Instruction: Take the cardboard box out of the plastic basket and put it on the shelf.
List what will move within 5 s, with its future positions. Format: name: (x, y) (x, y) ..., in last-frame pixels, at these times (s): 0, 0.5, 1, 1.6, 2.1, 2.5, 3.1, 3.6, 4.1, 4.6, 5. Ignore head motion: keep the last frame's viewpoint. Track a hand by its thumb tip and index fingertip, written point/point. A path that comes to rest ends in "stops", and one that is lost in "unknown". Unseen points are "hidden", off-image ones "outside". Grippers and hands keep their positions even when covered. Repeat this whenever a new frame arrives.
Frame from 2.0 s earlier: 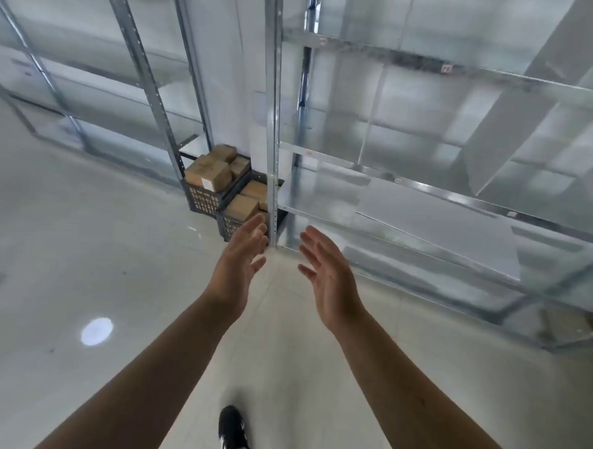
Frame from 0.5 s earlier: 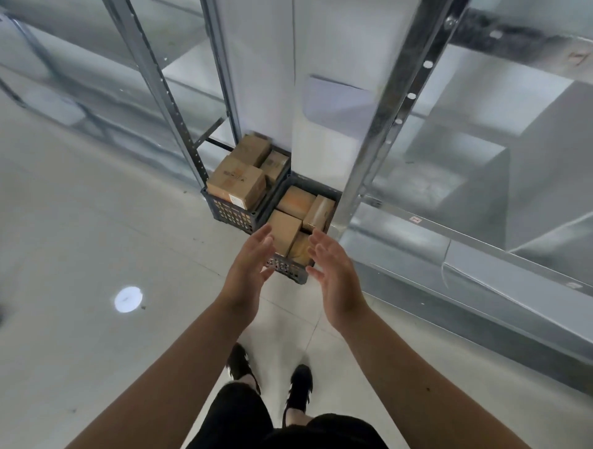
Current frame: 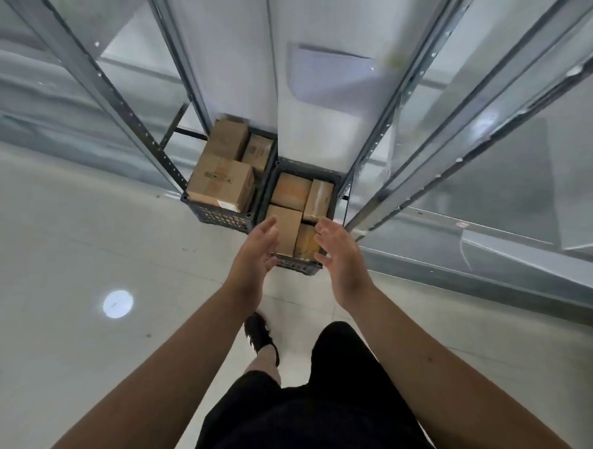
plain brown cardboard box with white label: (284, 230) (284, 230) (284, 230) (284, 230) (281, 228) (281, 227) (281, 230) (281, 229) (281, 228) (282, 221) (285, 182)
left hand: (280, 230)/(279, 217) (276, 188)/(274, 185) (289, 188)/(287, 193) (276, 218)/(269, 218) (275, 227)/(266, 222) (283, 225)/(263, 223) (282, 225)/(264, 227) (282, 222)/(260, 225) (279, 223)/(261, 222) (272, 211)/(261, 211) (273, 171)/(265, 171)
right hand: (318, 230)/(316, 219) (304, 193)/(303, 194) (302, 198)/(303, 201) (288, 218)/(292, 223) (288, 227)/(299, 231) (284, 222)/(295, 231) (286, 227)/(295, 230) (284, 221)/(294, 229) (285, 221)/(296, 228) (290, 215)/(298, 219) (295, 179)/(300, 178)

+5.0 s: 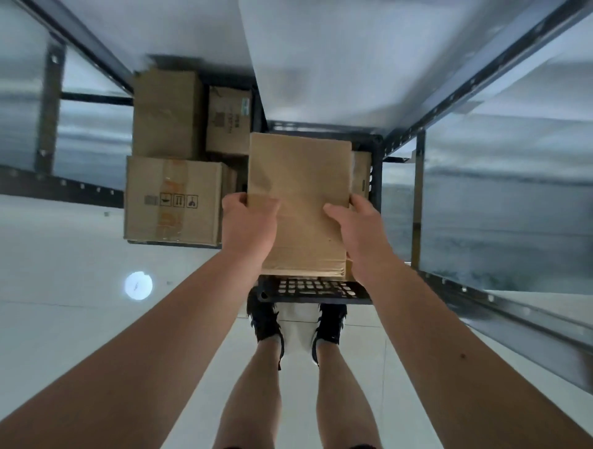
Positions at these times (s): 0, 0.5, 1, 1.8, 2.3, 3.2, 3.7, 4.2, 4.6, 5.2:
plain brown cardboard box with white label: (299, 205) outside hidden hidden hidden hidden hidden hidden hidden hidden
right hand: (323, 208)/(330, 196) outside unknown

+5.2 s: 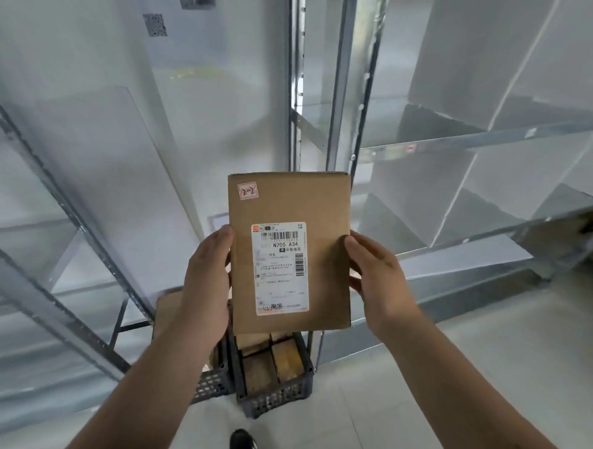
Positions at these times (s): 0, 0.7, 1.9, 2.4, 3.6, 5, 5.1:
plain brown cardboard box with white label: (290, 252) (580, 324) outside outside (540, 217) (446, 198) (443, 197)
left hand: (234, 224)/(254, 238) (488, 253)/(513, 276) (558, 216)/(578, 235) outside (540, 253)/(513, 233) (446, 223)/(426, 210) (443, 222)/(423, 208)
right hand: (346, 239)/(341, 233) outside outside outside (551, 250)/(539, 224) (459, 224)/(457, 208) (455, 221)/(454, 206)

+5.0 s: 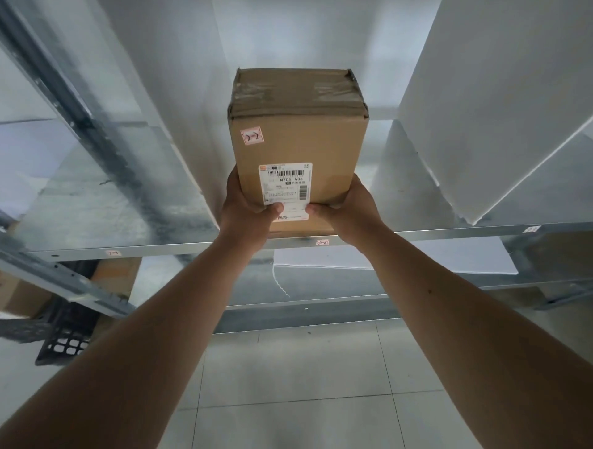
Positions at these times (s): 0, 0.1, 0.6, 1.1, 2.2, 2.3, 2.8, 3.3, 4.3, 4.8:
plain brown cardboard box with white label: (296, 153) (294, 149) (287, 140) (287, 140) (206, 167) (206, 167) (206, 167) hidden hidden hidden
left hand: (278, 205)/(246, 171) (276, 201)/(246, 167) (271, 195)/(241, 163) (278, 210)/(235, 184) outside unknown
right hand: (308, 210)/(331, 177) (305, 204)/(328, 172) (299, 197)/(321, 166) (298, 214)/(322, 200) outside outside outside outside outside (61, 310)/(86, 307)

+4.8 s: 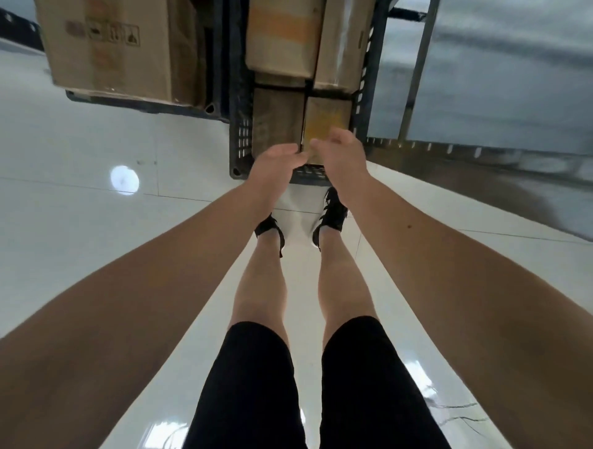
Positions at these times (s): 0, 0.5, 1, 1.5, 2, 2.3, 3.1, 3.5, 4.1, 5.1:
small cardboard box with yellow tape: (327, 122) (327, 122) (325, 125) (310, 130) (284, 84) outside hidden hidden hidden hidden
left hand: (309, 154)/(302, 147) (311, 136)/(304, 131) (318, 126)/(301, 127) (304, 131)/(301, 128) (264, 98)/(257, 69) outside unknown
right hand: (310, 140)/(328, 131) (316, 137)/(335, 130) (315, 135)/(345, 128) (312, 133)/(333, 128) (293, 89)/(320, 65) outside unknown

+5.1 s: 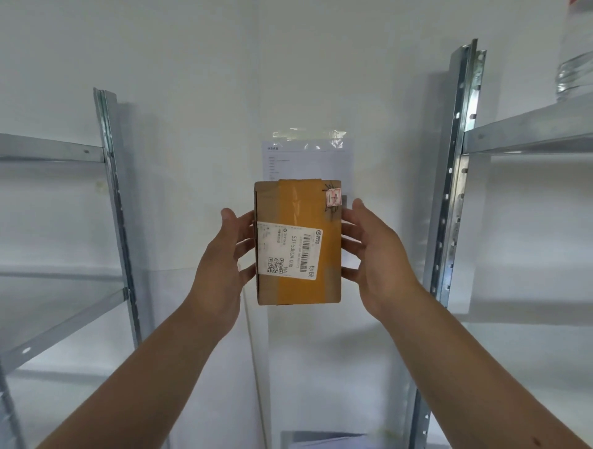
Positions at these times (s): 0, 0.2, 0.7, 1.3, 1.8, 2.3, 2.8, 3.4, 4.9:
small cardboard box with yellow tape: (297, 242) (304, 266) (344, 348) hidden hidden hidden hidden hidden hidden
left hand: (230, 210)/(261, 211) (252, 230)/(268, 234) (325, 348)/(310, 310) unknown
right hand: (352, 201)/(334, 211) (353, 229)/(341, 237) (376, 333)/(382, 310) unknown

